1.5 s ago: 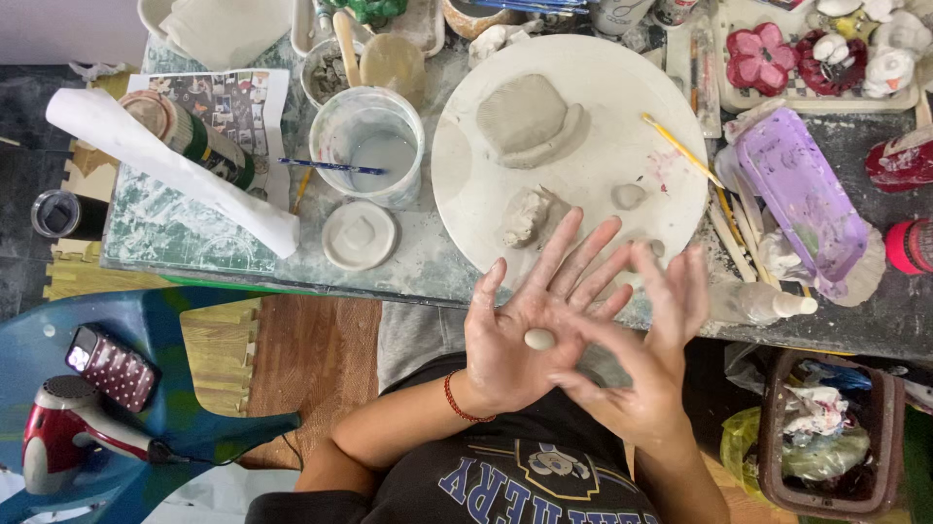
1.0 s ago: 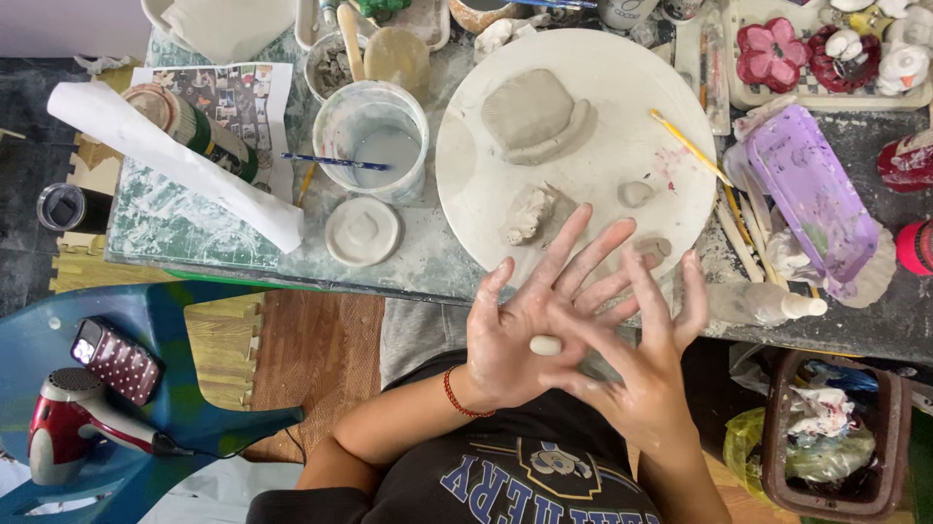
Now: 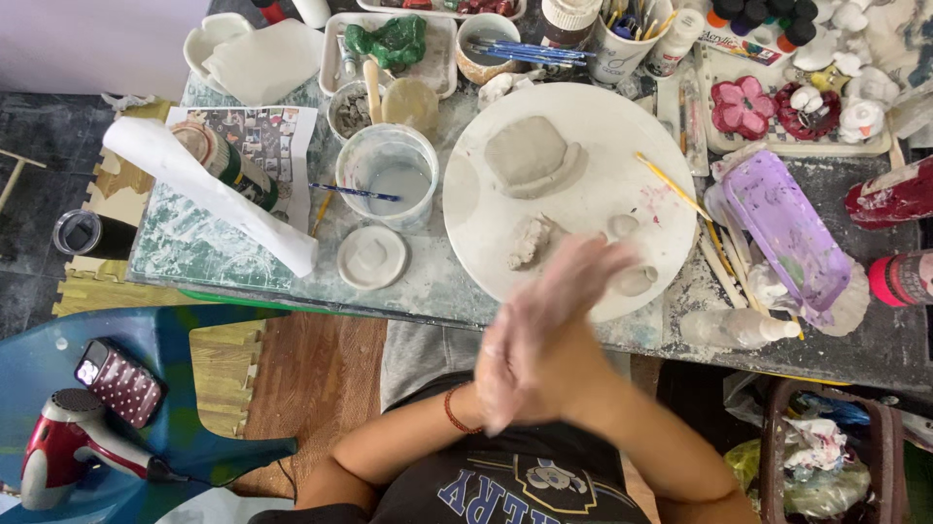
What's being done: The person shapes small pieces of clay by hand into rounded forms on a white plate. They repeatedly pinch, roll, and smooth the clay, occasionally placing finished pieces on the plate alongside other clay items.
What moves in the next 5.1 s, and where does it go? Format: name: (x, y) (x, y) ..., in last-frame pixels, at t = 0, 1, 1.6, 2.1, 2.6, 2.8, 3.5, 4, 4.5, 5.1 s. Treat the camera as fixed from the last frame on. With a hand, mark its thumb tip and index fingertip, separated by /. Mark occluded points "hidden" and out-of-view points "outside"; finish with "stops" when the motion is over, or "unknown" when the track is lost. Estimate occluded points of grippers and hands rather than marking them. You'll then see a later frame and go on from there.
small flattened clay oval: hidden (538, 342) (600, 366) (604, 376) (596, 379) (596, 386) (597, 383) (609, 414) (606, 425) (603, 436)
left hand: (470, 393)/(538, 263) (529, 279)/(594, 252) (580, 359)/(607, 361) (593, 390)/(606, 361) (597, 397)/(608, 377) (596, 404)/(607, 383) (602, 403)/(613, 380) (589, 434)/(597, 404) (581, 439)/(591, 411) (572, 448)/(585, 425)
right hand: (502, 417)/(515, 292) (558, 356)/(574, 290) (583, 376)/(600, 344) (602, 392)/(612, 373) (600, 400)/(621, 388) (601, 411)/(623, 400) (602, 407)/(623, 400) (608, 420)/(620, 409) (596, 437)/(612, 412) (608, 459)/(615, 429)

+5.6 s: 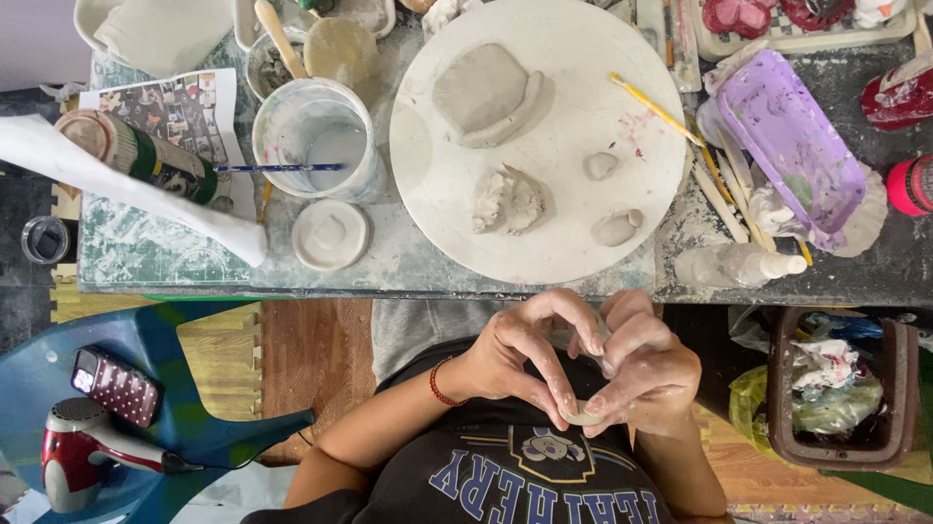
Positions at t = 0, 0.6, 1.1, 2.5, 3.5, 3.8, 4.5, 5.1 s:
small flattened clay oval: (582, 416) (577, 415) (588, 419) (581, 402) (541, 290) (551, 295) (566, 316) (568, 312)
rounded clay head with ear: (615, 229) (615, 229) (615, 229) (615, 229) (613, 235) (600, 299) (599, 317) (600, 311)
left hand: (547, 429)/(562, 406) (546, 430)/(546, 408) (558, 444)/(563, 415) (557, 454)/(584, 378) (548, 314)/(549, 271) (558, 320)/(546, 280) (569, 342)/(575, 300) (579, 355)/(580, 296)
right hand: (593, 448)/(598, 412) (573, 441)/(592, 413) (598, 432)/(594, 405) (592, 409)/(591, 398) (602, 259)/(620, 214) (588, 319)/(614, 272) (581, 342)/(614, 298) (585, 332)/(617, 291)

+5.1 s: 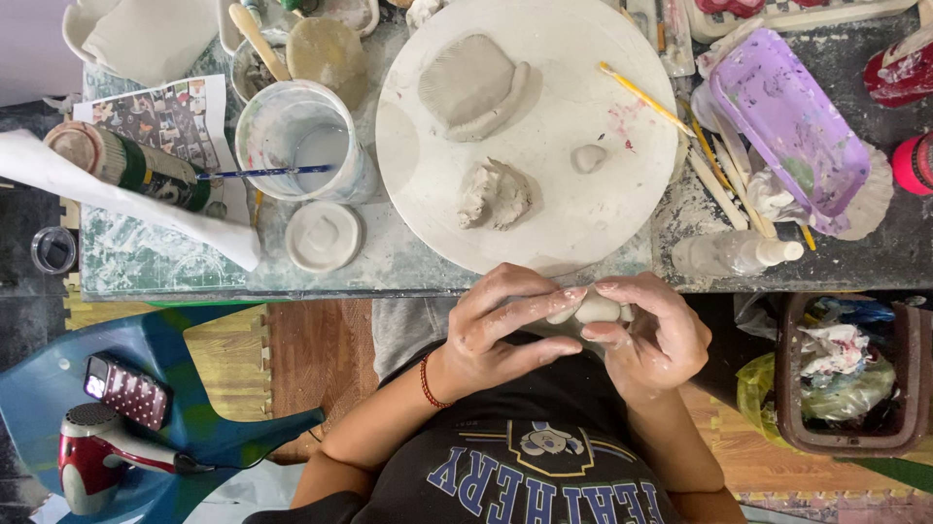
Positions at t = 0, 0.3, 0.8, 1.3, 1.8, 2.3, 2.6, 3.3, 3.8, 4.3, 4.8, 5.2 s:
small flattened clay oval: (564, 310) (557, 308) (578, 298) (571, 292) (564, 286) (556, 280) (555, 291) (560, 293) (561, 327) (555, 341) stops
rounded clay head with ear: (598, 309) (591, 307) (606, 297) (600, 303) (593, 296) (585, 291) (587, 296) (593, 291) (595, 318) (589, 334) (590, 335) (599, 337)
left hand: (578, 353)/(575, 294) (580, 338)/(573, 287) (570, 322)/(582, 282) (577, 334)/(577, 300) (557, 309)/(575, 252) (557, 302)/(566, 260) (568, 312)/(563, 273) (564, 323)/(572, 268) (554, 342)/(569, 314) (550, 369)/(563, 330) (543, 370)/(563, 332) (542, 388)/(570, 325)
right hand: (584, 329)/(617, 285) (575, 321)/(613, 284) (592, 307)/(628, 273) (585, 318)/(619, 280) (573, 312)/(621, 274) (597, 324)/(628, 273) (592, 315)/(620, 280) (597, 305)/(626, 276) (604, 333)/(621, 302) (604, 350)/(615, 314) (602, 352)/(615, 317) (612, 352)/(626, 319)

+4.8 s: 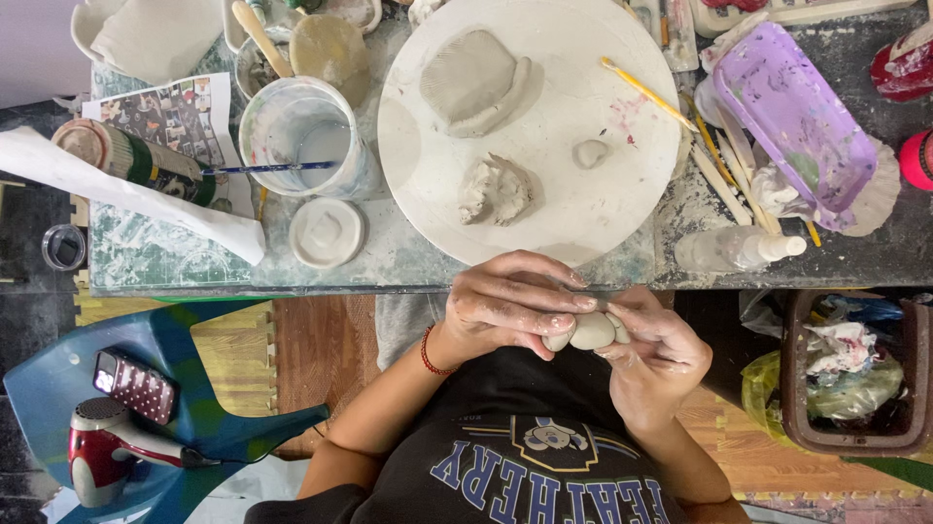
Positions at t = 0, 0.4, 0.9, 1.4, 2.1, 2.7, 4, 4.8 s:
small flattened clay oval: (558, 338) (564, 336) (585, 321) (578, 327) (549, 353) (546, 339) (560, 310) (550, 321)
rounded clay head with ear: (592, 332) (601, 333) (616, 334) (612, 334) (584, 353) (582, 340) (592, 312) (582, 325)
left hand: (545, 366)/(564, 328) (544, 384)/(571, 321) (573, 342)/(567, 319) (566, 361)/(564, 309) (561, 402)/(564, 343) (578, 357)/(568, 324) (575, 333)/(571, 289) (559, 350)/(539, 323)
right hand: (604, 349)/(618, 314) (615, 349)/(629, 316) (626, 358)/(651, 322) (622, 357)/(636, 321) (598, 371)/(613, 331) (594, 360)/(607, 323) (589, 337)/(619, 288) (582, 351)/(609, 308)

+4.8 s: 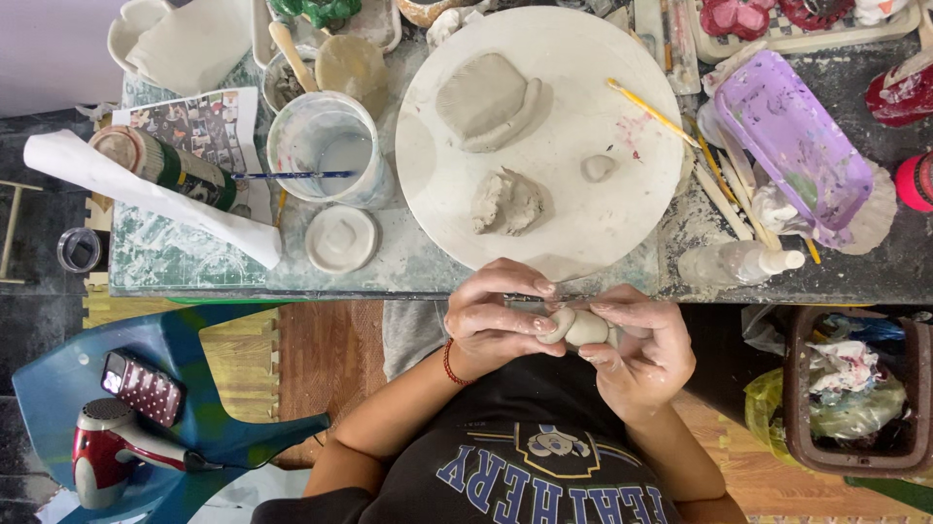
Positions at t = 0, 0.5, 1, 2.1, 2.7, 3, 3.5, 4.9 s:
small flattened clay oval: (555, 325) (550, 326) (559, 320) (564, 345) (556, 337) (558, 337) (545, 346) (554, 314)
rounded clay head with ear: (586, 329) (581, 330) (588, 326) (591, 342) (585, 336) (589, 335) (574, 345) (585, 316)
left hand: (564, 353)/(546, 325) (554, 359)/(540, 331) (554, 353)/(543, 337) (566, 372)/(546, 350) (555, 370)/(537, 343) (557, 356)/(539, 342) (553, 356)/(531, 342) (581, 340)/(560, 280)
right hand: (586, 354)/(613, 314) (579, 357)/(604, 317) (587, 347)/(611, 308) (606, 363)/(596, 323) (598, 356)/(607, 314) (601, 354)/(607, 315) (590, 360)/(589, 322) (618, 361)/(624, 307)

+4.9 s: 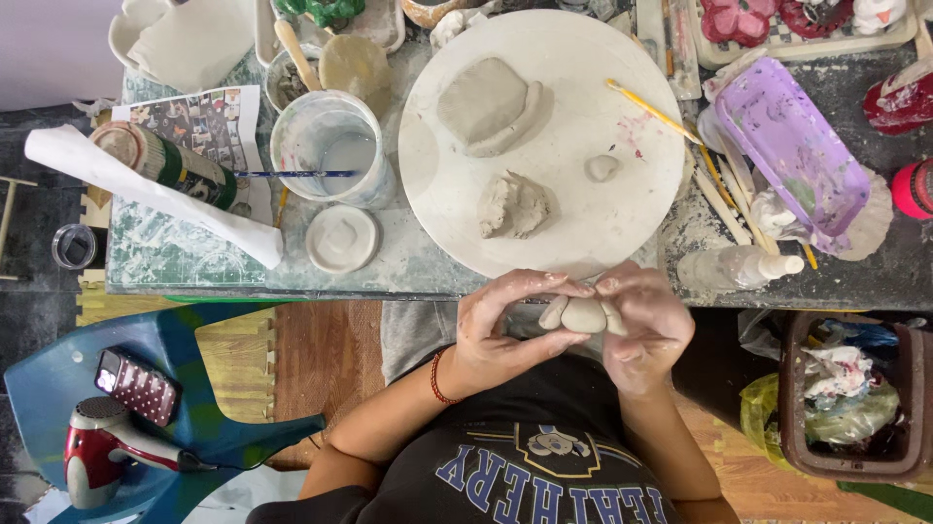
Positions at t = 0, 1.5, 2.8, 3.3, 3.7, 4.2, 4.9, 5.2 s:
small flattened clay oval: (554, 313) (533, 217) hidden hidden hidden hidden hidden hidden
rounded clay head with ear: (585, 316) (566, 211) (576, 233) (563, 184) (578, 145) (588, 127) (660, 81) (712, 27)
small egg-shaped clay ball: (601, 169) (614, 248) (577, 249) (570, 207) (582, 172) (590, 155) hidden hidden
left hand: (581, 340)/(561, 280) (563, 238)/(555, 186) (569, 277)/(572, 213) (572, 237)/(559, 169) (573, 200)/(578, 133) (583, 186)/(595, 125) (634, 122)/(698, 45) (687, 71)/outside
right hand: (617, 361)/(624, 308) (627, 267)/(613, 217) (591, 252)/(583, 232) (589, 203)/(574, 184) (600, 169)/(574, 145) (607, 161)/(571, 145) (640, 165)/(627, 141) (623, 151)/(616, 131)

